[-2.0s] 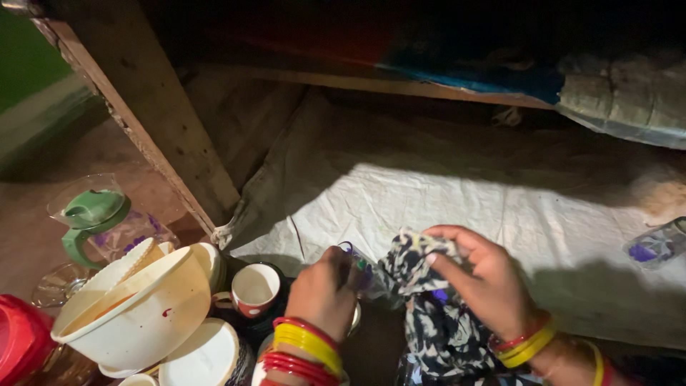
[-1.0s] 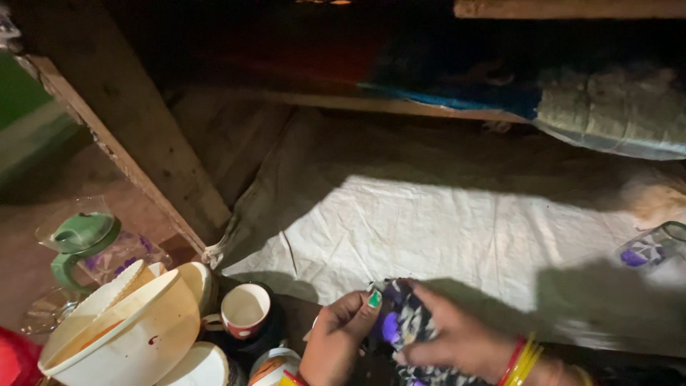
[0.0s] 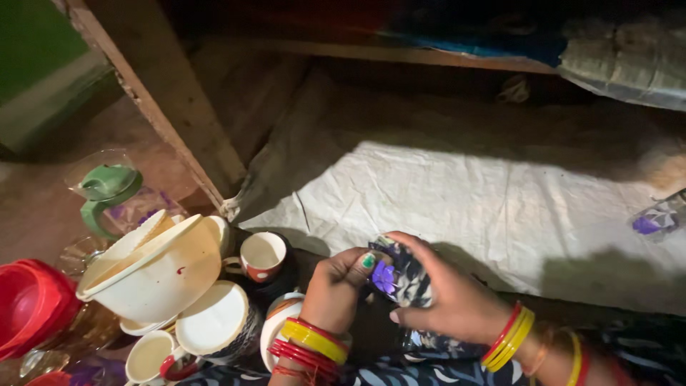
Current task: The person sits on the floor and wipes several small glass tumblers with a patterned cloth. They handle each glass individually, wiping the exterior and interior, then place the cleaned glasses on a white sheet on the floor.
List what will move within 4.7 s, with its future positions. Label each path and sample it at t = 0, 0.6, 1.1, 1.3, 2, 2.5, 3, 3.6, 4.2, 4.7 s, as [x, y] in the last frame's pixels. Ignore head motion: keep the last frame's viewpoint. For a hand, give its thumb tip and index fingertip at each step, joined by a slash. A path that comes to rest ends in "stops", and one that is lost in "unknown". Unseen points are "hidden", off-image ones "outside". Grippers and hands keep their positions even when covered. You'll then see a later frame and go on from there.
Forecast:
glass tumbler with purple flowers: [392, 281] [401, 279] [394, 292] [399, 289] [398, 279] [394, 277] [388, 254] [375, 251] [396, 293] [415, 292]
black and white patterned cloth: [418, 298] [424, 304] [416, 301] [436, 316] [421, 294] [431, 309] [428, 293] [442, 306] [422, 296] [437, 300]
left hand: [371, 258]/[386, 261] [385, 271]/[395, 271] [377, 270]/[387, 266] [375, 272]/[391, 277] [374, 264]/[387, 269] [372, 264]/[384, 269] [403, 271]/[381, 238] [399, 282]/[372, 223] [392, 313]/[399, 260] [399, 310]/[393, 245]
right hand: [391, 317]/[387, 235] [406, 326]/[385, 245] [397, 325]/[380, 242] [410, 321]/[388, 254] [409, 320]/[382, 238] [406, 320]/[390, 270] [404, 304]/[397, 230] [416, 272]/[408, 261] [436, 278]/[398, 263] [430, 292]/[410, 267]

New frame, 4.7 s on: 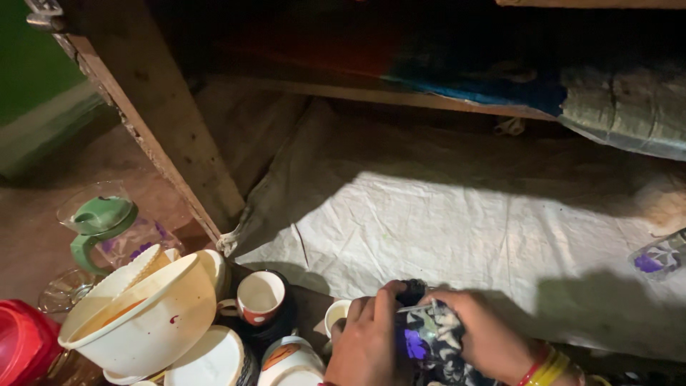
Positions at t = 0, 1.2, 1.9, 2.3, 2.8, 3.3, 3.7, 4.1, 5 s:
glass tumbler with purple flowers: [421, 335] [419, 356] [420, 341] [419, 344] [419, 343] [419, 338] [417, 342] [416, 337] [419, 345]
black and white patterned cloth: [444, 343] [441, 364] [442, 358] [440, 358] [441, 358] [441, 356] [439, 357] [442, 354] [446, 358]
left hand: [405, 355]/[399, 284] [392, 372]/[389, 323] [388, 348]/[381, 320] [386, 354]/[383, 321] [388, 353]/[383, 320] [384, 342]/[381, 322] [383, 356]/[381, 320] [380, 355]/[381, 318] [386, 366]/[388, 328]
right hand: [437, 334]/[415, 307] [412, 355]/[403, 316] [431, 348]/[409, 324] [427, 332]/[409, 308] [429, 347]/[406, 319] [423, 336]/[405, 316] [426, 344]/[403, 315] [427, 331]/[405, 306] [432, 327]/[413, 311]

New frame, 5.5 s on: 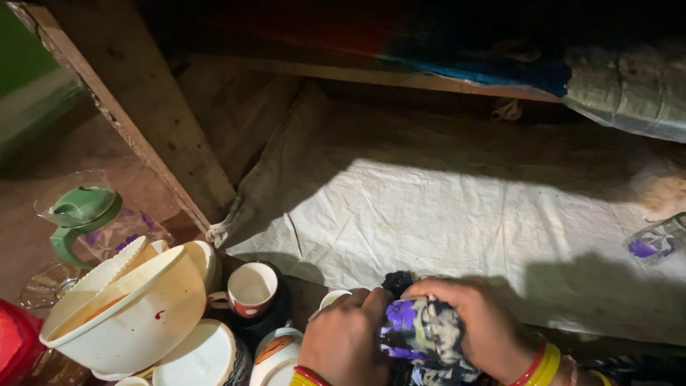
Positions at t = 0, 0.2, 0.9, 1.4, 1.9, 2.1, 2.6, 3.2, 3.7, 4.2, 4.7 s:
glass tumbler with purple flowers: [414, 329] [413, 342] [413, 323] [413, 324] [412, 326] [412, 341] [416, 323] [415, 344] [414, 332] [413, 332] [414, 326]
left hand: [383, 353]/[382, 310] [390, 360]/[390, 317] [375, 334]/[381, 296] [380, 340]/[379, 301] [384, 348]/[385, 294] [390, 363]/[384, 314] [386, 344]/[380, 304] [393, 364]/[388, 320] [388, 351]/[383, 313] [383, 351]/[381, 312] [392, 347]/[388, 304]
right hand: [428, 327]/[402, 301] [434, 308]/[409, 303] [419, 332]/[403, 309] [419, 338]/[402, 299] [424, 330]/[403, 296] [419, 329]/[401, 305] [418, 336]/[411, 292] [427, 308]/[401, 305] [426, 328]/[404, 303] [422, 314]/[402, 299] [420, 326]/[404, 294]

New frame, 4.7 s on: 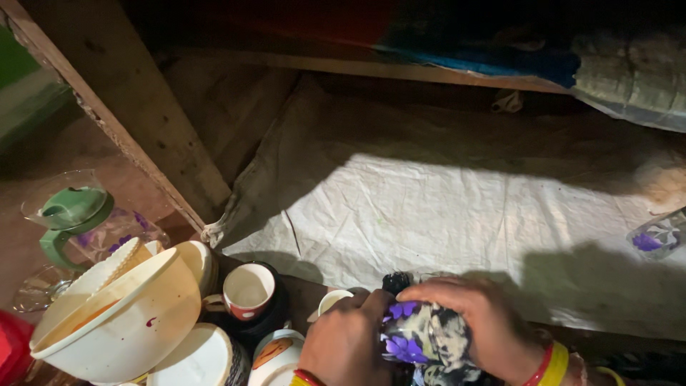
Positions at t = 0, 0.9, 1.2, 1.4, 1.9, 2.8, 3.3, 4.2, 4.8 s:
glass tumbler with purple flowers: [415, 332] [411, 333] [415, 346] [415, 323] [359, 279] [372, 286] [355, 284] [341, 283] [376, 290]
black and white patterned cloth: [445, 348] [440, 350] [444, 357] [446, 343] [445, 325] [429, 321] [411, 307] [396, 330] [451, 344]
left hand: [392, 354]/[387, 309] [382, 351]/[380, 307] [388, 368]/[386, 311] [381, 347]/[378, 300] [395, 290]/[369, 254] [377, 292]/[366, 259] [345, 271]/[364, 268] [313, 270]/[318, 272] [347, 276]/[350, 277]
right hand: [421, 332]/[404, 298] [426, 327]/[404, 296] [425, 314]/[400, 304] [422, 324]/[404, 289] [423, 280]/[429, 241] [424, 281]/[406, 272] [409, 339]/[394, 293] [397, 361]/[377, 348] [393, 343]/[387, 262]

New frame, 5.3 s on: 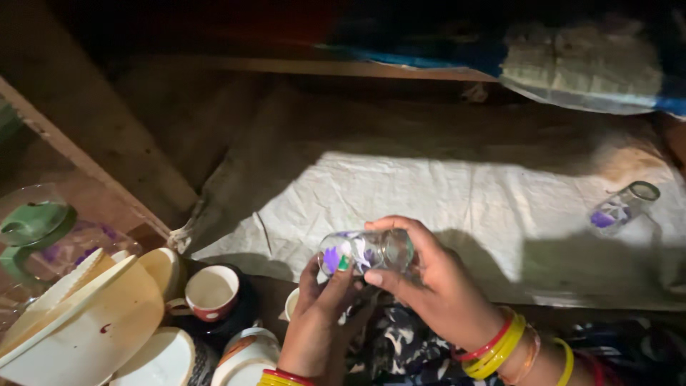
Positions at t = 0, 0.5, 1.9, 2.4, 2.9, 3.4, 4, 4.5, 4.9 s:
glass tumbler with purple flowers: [367, 253] [461, 213] [629, 205] [635, 208] [627, 224] [618, 231] [619, 235] [620, 232] [625, 232]
left hand: [339, 258]/[334, 253] [418, 259]/[400, 237] [625, 244]/[559, 198] [540, 207]/[565, 133] [510, 199]/[532, 133] [496, 201]/[520, 132] [467, 212]/[482, 147] [456, 220]/[467, 154] [441, 227]/[451, 162]
right hand: [368, 275]/[365, 232] [450, 224]/[452, 189] [618, 192]/[632, 187] [622, 191]/[645, 185] [615, 201]/[624, 200] [605, 214]/[621, 224] [607, 226]/[633, 226] [611, 222]/[651, 212] [605, 223]/[669, 223]

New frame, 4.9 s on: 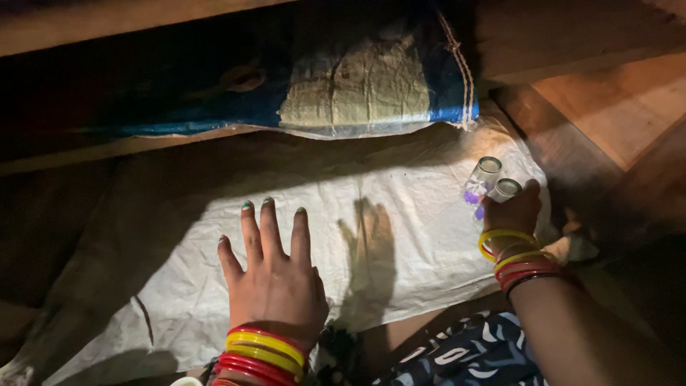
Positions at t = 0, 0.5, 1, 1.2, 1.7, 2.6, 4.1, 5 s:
black and white patterned cloth: [334, 354] [334, 354] [334, 354] [334, 354] [334, 354] [334, 354] [335, 347] [405, 285]
left hand: [301, 274]/[294, 204] [291, 300]/[266, 226] [224, 302]/[197, 228] [210, 321]/[170, 241] [164, 350]/[104, 281] outside/[74, 359] outside/[167, 338] [292, 353]/[278, 321]
right hand: [482, 197]/[528, 183] [442, 175]/[500, 130] [405, 186]/[450, 133] [393, 195]/[429, 138] [369, 207]/[393, 142] [324, 276]/[317, 236] [292, 354]/[272, 373] [393, 243]/[389, 251]

